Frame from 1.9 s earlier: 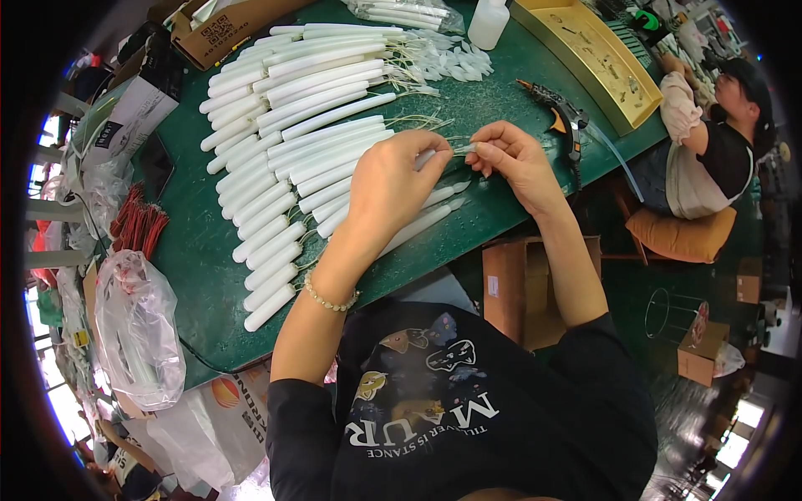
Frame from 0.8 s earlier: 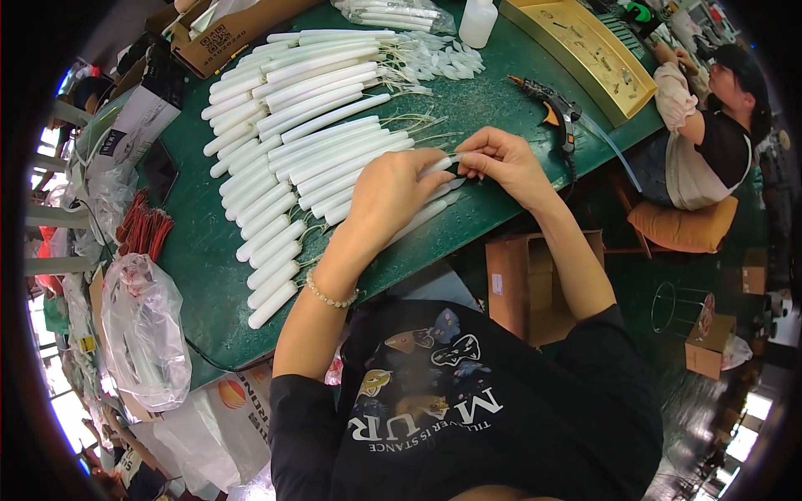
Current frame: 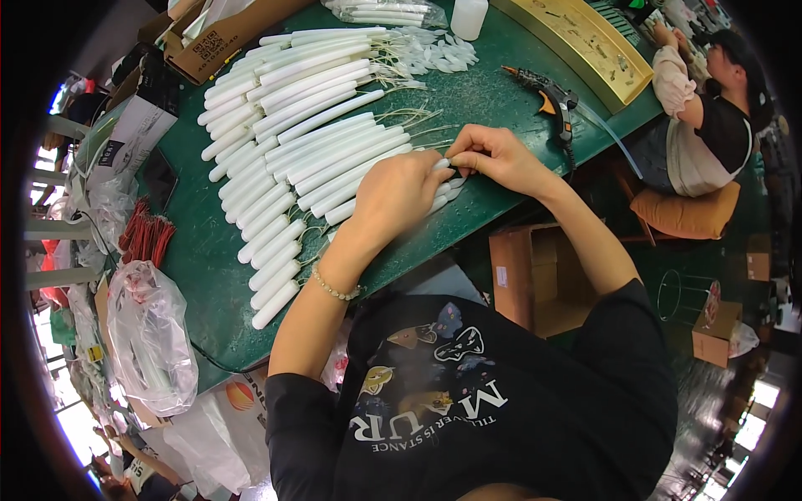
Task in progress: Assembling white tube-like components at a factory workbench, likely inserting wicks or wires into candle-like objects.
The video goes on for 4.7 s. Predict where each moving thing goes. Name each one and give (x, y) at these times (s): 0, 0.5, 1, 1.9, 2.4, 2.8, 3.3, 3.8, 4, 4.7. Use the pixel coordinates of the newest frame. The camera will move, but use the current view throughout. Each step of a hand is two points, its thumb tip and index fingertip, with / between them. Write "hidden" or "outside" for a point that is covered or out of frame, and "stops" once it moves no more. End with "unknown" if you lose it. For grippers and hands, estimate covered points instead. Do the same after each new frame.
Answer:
black and orange hot glue gun: (553, 98) (553, 98) (557, 99) (497, 99) (497, 93) (493, 92) (533, 133) (512, 149) (513, 150) (521, 137)
left hand: (448, 174)/(439, 165) (449, 177)/(434, 175) (429, 161)/(424, 151) (444, 146)/(440, 142) (448, 157)/(441, 142) (447, 145)/(440, 138) (427, 135)/(418, 132) stops
right hand: (456, 159)/(454, 158) (460, 170)/(464, 160) (556, 109)/(573, 105) (483, 140)/(485, 122) (473, 136)/(481, 118) (473, 132)/(477, 112) (518, 154)/(514, 150) (501, 161)/(500, 164) (501, 162)/(500, 160) (510, 145)/(511, 147)

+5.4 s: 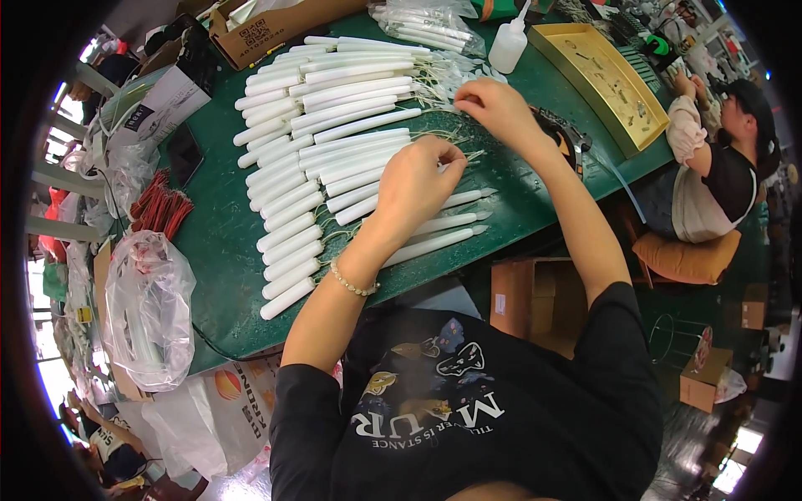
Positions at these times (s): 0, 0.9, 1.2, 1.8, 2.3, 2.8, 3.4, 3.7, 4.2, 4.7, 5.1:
black and orange hot glue gun: (563, 134) (563, 134) (563, 134) (563, 134) (563, 134) (563, 134) (563, 134) (563, 134) (568, 137) (558, 121) (512, 120)
white LED taper candle: (390, 195) (385, 198) (384, 199) (388, 199) (396, 196) (409, 191) (411, 195) stops
translucent plastic flame tip: (456, 104) (488, 159) (479, 166) (478, 172) (478, 169) (476, 172) (478, 178) (479, 179) (482, 188) stops
left hand: (461, 162)/(453, 159) (461, 168)/(455, 163) (462, 170)/(460, 167) (464, 173)/(462, 169) (453, 183)/(450, 167) (466, 182)/(458, 174) (470, 188)/(461, 180) (468, 187)/(461, 182) (463, 164)/(454, 160) (469, 163)/(462, 159) (470, 166)/(463, 160)
right hand: (463, 103)/(466, 99) (500, 154)/(490, 150) (494, 160)/(485, 154) (486, 171)/(479, 168) (487, 167)/(479, 163) (484, 169)/(477, 167) (486, 179)/(487, 174) (483, 184)/(487, 176) (570, 148)/(592, 150) (541, 152)/(540, 144) (487, 155)/(492, 143)

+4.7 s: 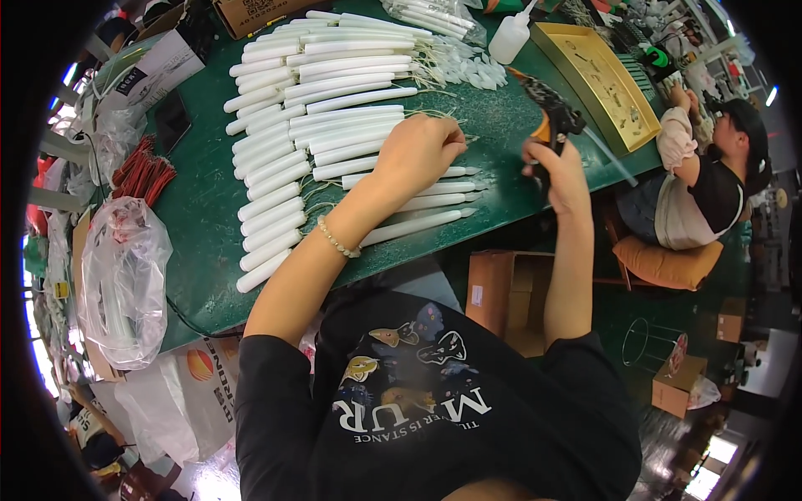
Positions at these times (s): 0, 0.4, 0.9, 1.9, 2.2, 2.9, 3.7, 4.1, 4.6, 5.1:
black and orange hot glue gun: (554, 113) (510, 105) (503, 104) (521, 160) (523, 161) (523, 160) (562, 134) stops
translucent plastic flame tip: hidden hidden hidden hidden hidden hidden hidden hidden (475, 106) (482, 148)
right hand: (534, 142)/(533, 135) (481, 139)/(486, 128) (477, 139)/(481, 128) (510, 175)/(510, 176) (512, 176)/(511, 176) (513, 174)/(512, 177) (553, 137)/(552, 157) (510, 89)/(521, 91) (479, 108)/(485, 106) (495, 144)/(486, 140)

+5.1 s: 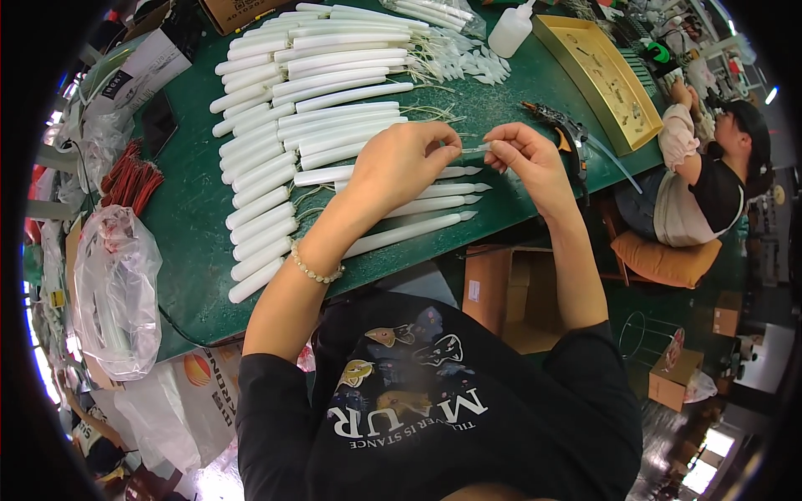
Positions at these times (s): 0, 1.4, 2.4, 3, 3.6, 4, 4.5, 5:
black and orange hot glue gun: (566, 133) (566, 133) (566, 133) (566, 133) (566, 133) (567, 127) (565, 130) (519, 107)
white LED taper candle: (358, 172) (359, 170) (395, 157) (391, 158) (392, 160) (399, 169) stops
white LED taper candle: (360, 149) (360, 149) (360, 149) (360, 149) (360, 149) (364, 147) (376, 147) (377, 149)
translucent plastic flame tip: (482, 148) (465, 156) (470, 145) (464, 149) (465, 152) (472, 169) stops
left hand: (453, 152)/(451, 150) (450, 152)/(449, 149) (449, 157)/(445, 143) (449, 158)/(445, 148) (454, 164)/(450, 154) (428, 138)/(424, 134) (437, 137)/(436, 132) (450, 135)/(445, 133)
right hand: (496, 143)/(486, 139) (474, 152)/(468, 149) (475, 145)/(469, 139) (469, 149)/(464, 146) (467, 160)/(478, 154) (561, 137)/(572, 132) (562, 149)/(579, 152) (498, 137)/(501, 126)

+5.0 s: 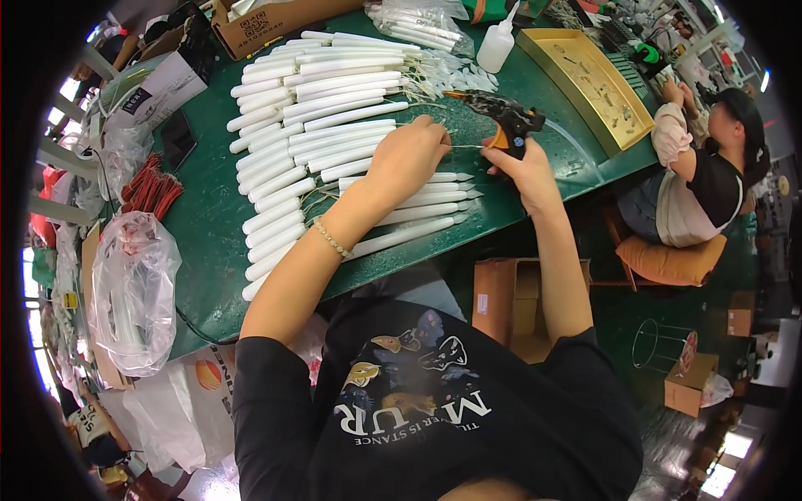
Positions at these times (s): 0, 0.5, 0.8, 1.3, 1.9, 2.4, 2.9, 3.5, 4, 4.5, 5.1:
black and orange hot glue gun: (506, 118) (495, 116) (492, 115) (518, 138) (506, 160) (508, 160) (509, 160) (547, 139) stops
white LED taper candle: (378, 163) (379, 164) (378, 166) (364, 167) stops
translucent plastic flame tip: hidden hidden hidden hidden hidden hidden hidden hidden (470, 94) (477, 142) (467, 145)
left hand: (445, 148)/(441, 147) (456, 153)/(453, 146) (455, 154)/(450, 150) (434, 140)/(427, 137) (435, 140)/(428, 140) (435, 141)/(429, 140) (436, 141)/(427, 140) (437, 141)/(431, 142) stops
right hand: (489, 148)/(493, 137) (474, 147)/(478, 135) (471, 147)/(475, 136) (513, 162)/(510, 143) (494, 171)/(498, 167) (494, 172)/(499, 169) (495, 172)/(499, 169) (556, 135)/(574, 149) (474, 101)/(478, 97) (483, 137)/(476, 139) (474, 144)/(463, 137)

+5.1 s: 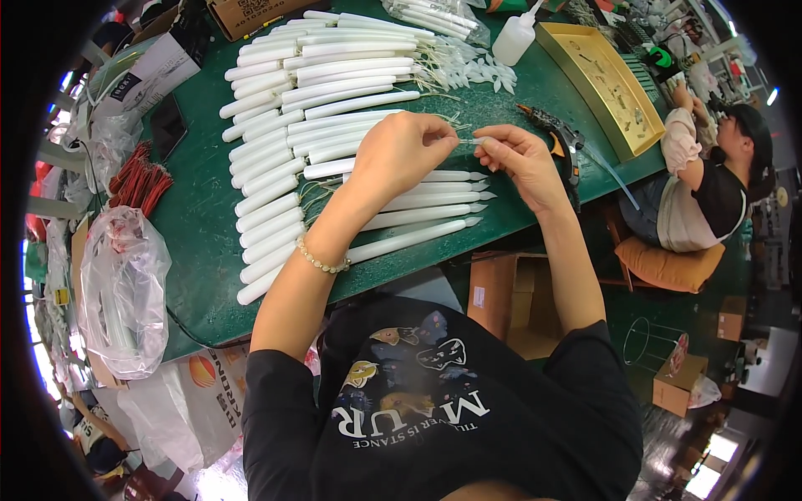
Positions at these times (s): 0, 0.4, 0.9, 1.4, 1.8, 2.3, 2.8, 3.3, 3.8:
white LED taper candle: (366, 164) (366, 165) (368, 162) (386, 154) (400, 151) (400, 155) (399, 158) stops
left hand: (451, 140)/(442, 140) (453, 147)/(448, 143) (442, 156)/(437, 139) (446, 153)/(444, 141) (454, 150)/(456, 136) (454, 155)/(453, 138) (453, 156)/(451, 149) (457, 157)/(451, 160) (454, 158)/(446, 167)
right hand: (487, 141)/(475, 132) (478, 147)/(466, 138) (477, 144)/(467, 136) (486, 143)/(475, 136) (488, 142)/(478, 135) (481, 147)/(471, 140) (476, 149)/(465, 143) (476, 151)/(466, 147) unknown

